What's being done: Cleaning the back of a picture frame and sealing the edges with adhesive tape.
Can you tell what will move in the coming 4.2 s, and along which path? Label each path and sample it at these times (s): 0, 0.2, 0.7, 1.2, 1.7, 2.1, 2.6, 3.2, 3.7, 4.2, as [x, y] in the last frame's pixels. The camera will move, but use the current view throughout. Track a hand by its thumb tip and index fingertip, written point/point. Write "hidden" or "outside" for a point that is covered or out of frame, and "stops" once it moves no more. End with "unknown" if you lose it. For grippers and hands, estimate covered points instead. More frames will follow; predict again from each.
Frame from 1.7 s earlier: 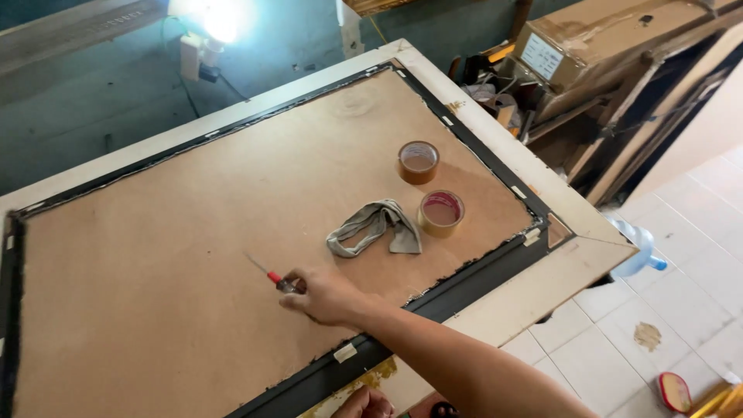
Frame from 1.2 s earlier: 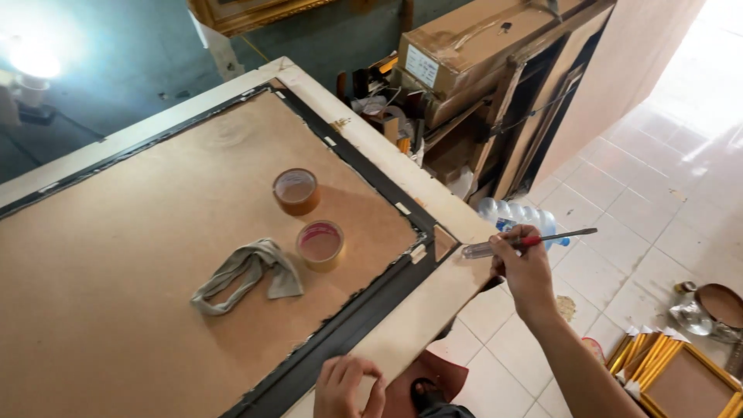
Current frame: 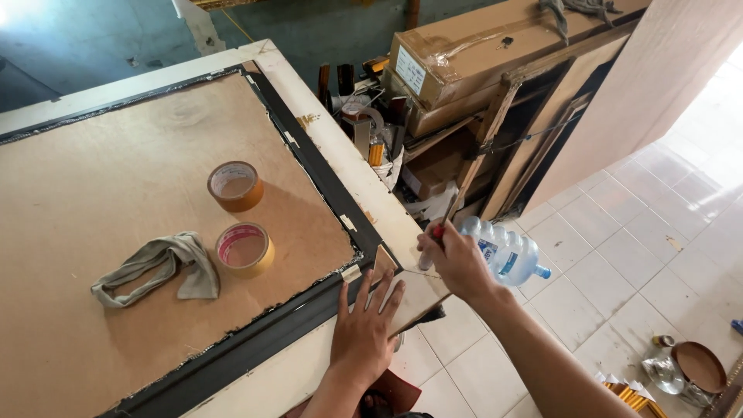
screwdriver with red collar: [438, 233] [442, 243] [462, 223] [435, 238] [446, 239] [482, 237] [445, 237] [448, 237] [472, 223] [335, 256]
left hand: [399, 337]/[404, 281] [400, 336]/[405, 281] [402, 336]/[406, 279] [403, 337]/[408, 279] [414, 333]/[408, 278] [441, 297]/[421, 253] [421, 322]/[415, 283] [424, 319]/[415, 280] [425, 320]/[416, 260] [361, 330]/[362, 331]
right hand: [426, 236]/[427, 238] [433, 240]/[434, 243] [448, 223]/[448, 231] [425, 241]/[424, 245] [437, 235]/[436, 241] [477, 227]/[464, 237] [441, 232]/[438, 240] [434, 236]/[435, 242] [457, 213]/[450, 224] [349, 275]/[336, 251]

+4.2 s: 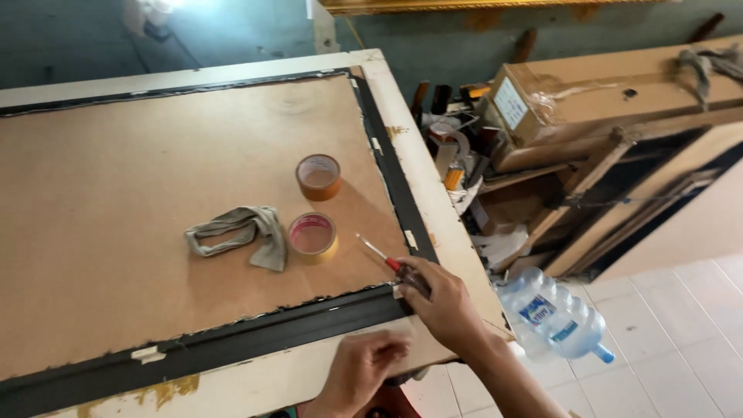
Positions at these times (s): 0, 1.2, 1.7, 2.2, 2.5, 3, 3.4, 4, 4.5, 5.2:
screwdriver with red collar: [397, 267] [221, 268] [212, 267] stops
brown tape roll with white core: [319, 176] [322, 235] [289, 271] [271, 285] [274, 310] [298, 307] [283, 329] [257, 377] [257, 388] [253, 388]
left hand: [400, 347]/[401, 348] [215, 249]/[245, 247] [267, 278]/[296, 251] [257, 317]/[284, 280] [254, 315]/[284, 292] [254, 327]/[270, 335] [251, 300]/[259, 331] [233, 277]/[239, 352] [239, 283]/[236, 360] [224, 284]/[267, 358]
right hand: [405, 289]/[398, 262] [332, 207]/[312, 218] [284, 282]/[312, 237] [269, 324]/[277, 288] [243, 350]/[267, 280] [283, 321]/[300, 271] [314, 296]/[299, 300] [258, 347]/[271, 348] [263, 362]/[272, 362] [265, 366]/[265, 354]

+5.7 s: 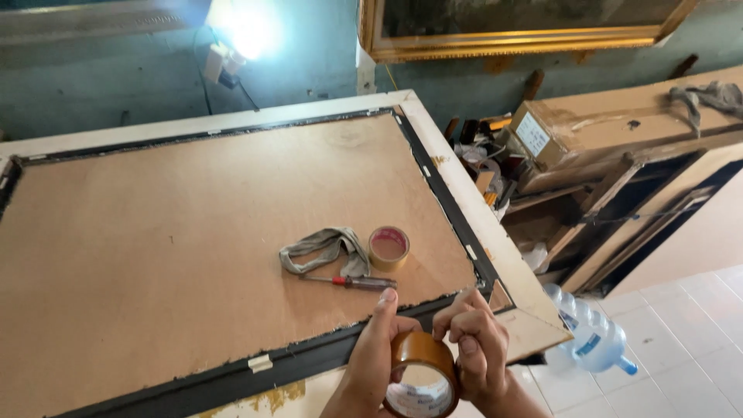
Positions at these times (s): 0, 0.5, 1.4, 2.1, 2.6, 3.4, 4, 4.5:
brown tape roll with white core: [420, 375] [410, 333] [382, 302] [387, 310] [388, 317] [382, 318] [379, 314] [377, 320]
left hand: [392, 287]/[409, 350] [385, 262]/[404, 323] [362, 212]/[403, 273] [365, 220]/[396, 279] [373, 227]/[405, 290] [366, 226]/[396, 291] [360, 227]/[395, 287] [359, 228]/[394, 291]
right hand: [469, 336]/[455, 343] [457, 292]/[443, 315] [414, 269]/[404, 242] [418, 276]/[402, 246] [417, 282]/[396, 251] [403, 285]/[401, 273] [410, 295]/[411, 279] [402, 292]/[397, 274]

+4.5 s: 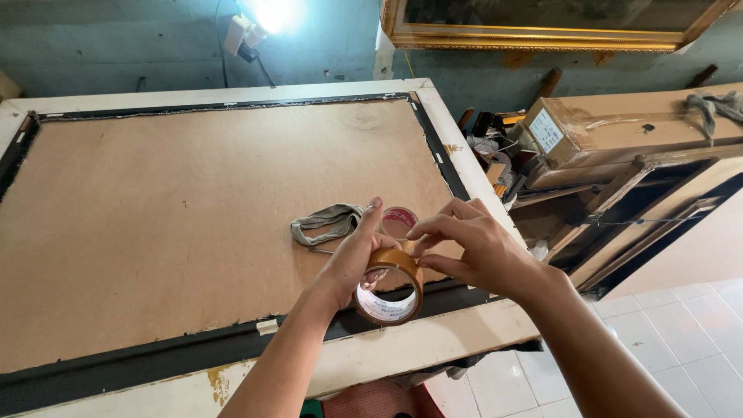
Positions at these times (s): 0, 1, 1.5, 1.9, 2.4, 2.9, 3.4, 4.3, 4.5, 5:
brown tape roll with white core: [388, 287] [402, 286] [472, 306] [471, 300] [408, 299] [405, 313] [412, 320] stops
left hand: [377, 199]/[405, 262] [388, 205]/[405, 264] [422, 266]/[419, 269] [492, 318]/[463, 288] [438, 311]/[421, 296] [428, 331]/[415, 330] [441, 333]/[415, 310] stops
right hand: [415, 261]/[412, 243] [435, 263]/[437, 264] [464, 284]/[476, 290] [483, 276]/[495, 283] [537, 250]/[537, 260] [516, 271]/[517, 253] [514, 278]/[519, 277] [511, 275]/[518, 265] [511, 275]/[517, 266] [507, 269]/[510, 260]

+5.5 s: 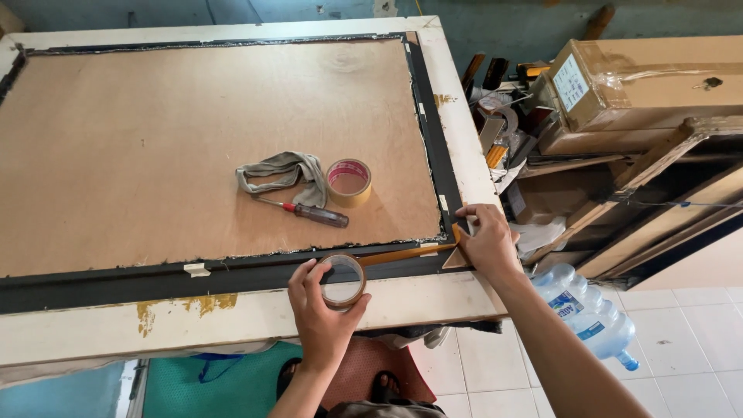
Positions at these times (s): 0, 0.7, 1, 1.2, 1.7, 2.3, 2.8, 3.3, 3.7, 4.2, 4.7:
brown tape roll with white core: [341, 281] [339, 279] [339, 282] [342, 281] [344, 281] [340, 282] [120, 303] outside [7, 306] [20, 306] [25, 305]
left hand: [366, 295]/[331, 267] [369, 300]/[350, 296] [360, 301]/[344, 305] [366, 298]/[348, 305] [371, 299]/[352, 303] [356, 322]/[334, 304] [131, 329]/[116, 326] [19, 327]/outside [49, 315]/[16, 327] [65, 306]/[33, 323] [69, 307]/[37, 322]
right hand: [466, 233]/[457, 218] [448, 259]/[453, 228] [436, 259]/[436, 208] [426, 255]/[409, 218] [422, 253]/[400, 221] [391, 252]/[374, 221] [331, 270]/[319, 235] [195, 282]/[189, 254] [175, 282]/[172, 241] [184, 272]/[170, 251] [176, 273]/[176, 253]

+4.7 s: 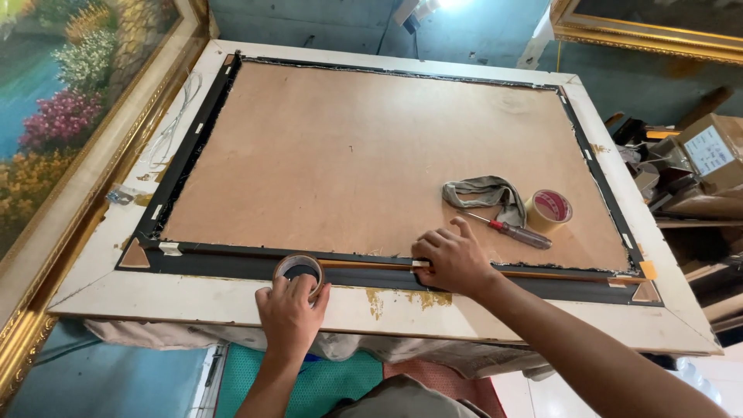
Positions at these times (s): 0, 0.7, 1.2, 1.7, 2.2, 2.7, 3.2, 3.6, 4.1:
brown tape roll with white core: [300, 276] [299, 278] [206, 276] [112, 258] [79, 237] [71, 239] [77, 230] stops
left hand: [328, 284]/[311, 293] [324, 290]/[306, 295] [211, 304]/[210, 292] [115, 288]/[105, 279] [96, 259]/[83, 253] [93, 254]/[87, 242] [100, 248]/[96, 237] stops
right hand: [416, 269]/[414, 252] [402, 278]/[399, 239] [390, 276]/[397, 245] [234, 243]/[253, 225] [135, 234]/[162, 217] [137, 265]/[162, 224] [154, 260]/[175, 222] [149, 255]/[169, 223] [167, 254]/[166, 226]

